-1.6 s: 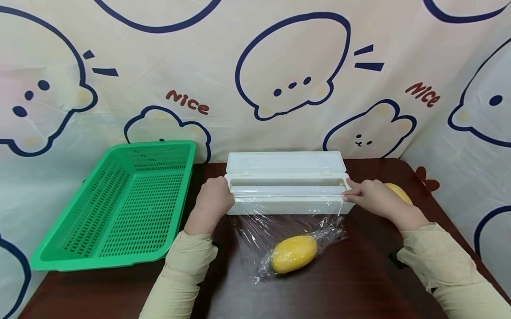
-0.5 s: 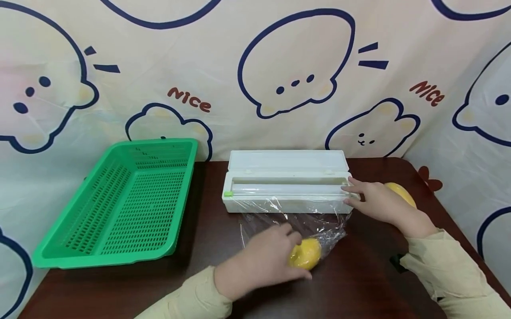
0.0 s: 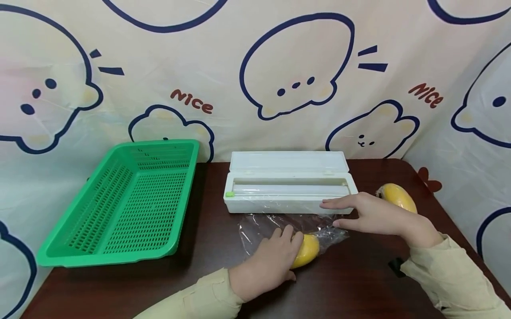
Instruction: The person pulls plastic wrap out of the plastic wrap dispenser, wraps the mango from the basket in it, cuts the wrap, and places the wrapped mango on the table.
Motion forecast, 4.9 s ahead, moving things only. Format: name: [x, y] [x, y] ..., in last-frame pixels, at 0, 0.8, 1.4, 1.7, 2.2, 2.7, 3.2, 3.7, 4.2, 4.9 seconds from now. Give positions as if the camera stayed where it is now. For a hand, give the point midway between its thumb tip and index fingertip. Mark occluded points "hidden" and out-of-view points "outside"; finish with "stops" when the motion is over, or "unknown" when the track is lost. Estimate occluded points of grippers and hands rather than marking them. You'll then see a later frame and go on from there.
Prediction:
yellow mango: [300, 251] [294, 239] [292, 232] [290, 230] [289, 229] [290, 230] [287, 230] [285, 227] [284, 228] [285, 221]
clear plastic wrap sheet: [289, 234] [288, 232] [289, 229] [288, 228] [289, 227] [289, 228] [287, 229] [285, 227] [284, 227] [285, 221]
left hand: [291, 260] [282, 239] [283, 236] [277, 230] [277, 233] [276, 228] [276, 230] [274, 219] [281, 229] [281, 221]
right hand: [321, 215] [295, 245] [288, 229] [286, 229] [288, 229] [289, 231] [285, 232] [282, 229] stops

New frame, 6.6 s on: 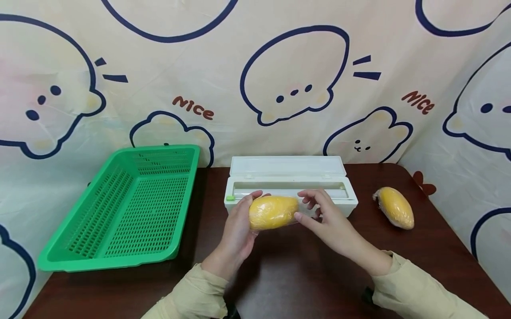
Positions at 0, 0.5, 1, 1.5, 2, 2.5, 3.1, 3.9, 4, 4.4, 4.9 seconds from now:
yellow mango: [273, 213] [278, 215] [284, 221] [286, 224] [284, 228] [283, 226] [279, 226] [283, 225] [284, 225] [289, 224] [307, 237]
clear plastic wrap sheet: [275, 214] [280, 218] [284, 221] [286, 224] [284, 228] [283, 226] [279, 226] [283, 225] [284, 225] [289, 224] [305, 239]
left hand: [253, 194] [258, 197] [267, 201] [267, 200] [269, 209] [271, 205] [267, 207] [266, 198] [269, 199] [279, 202] [270, 215]
right hand: [291, 208] [286, 209] [290, 202] [292, 211] [290, 214] [288, 202] [278, 228] [275, 226] [276, 226] [282, 223] [301, 235]

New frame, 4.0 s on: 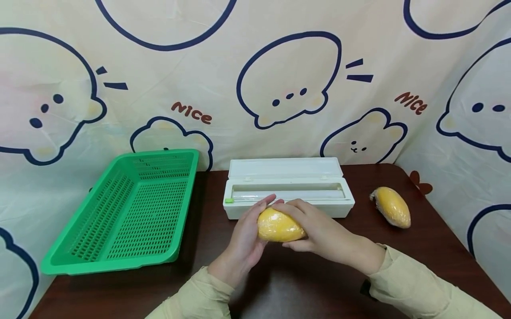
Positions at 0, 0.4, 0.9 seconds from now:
yellow mango: [281, 225] [286, 224] [304, 237]
clear plastic wrap sheet: [281, 225] [286, 224] [302, 239]
left hand: [266, 200] [276, 202] [267, 216]
right hand: [273, 226] [279, 223] [298, 235]

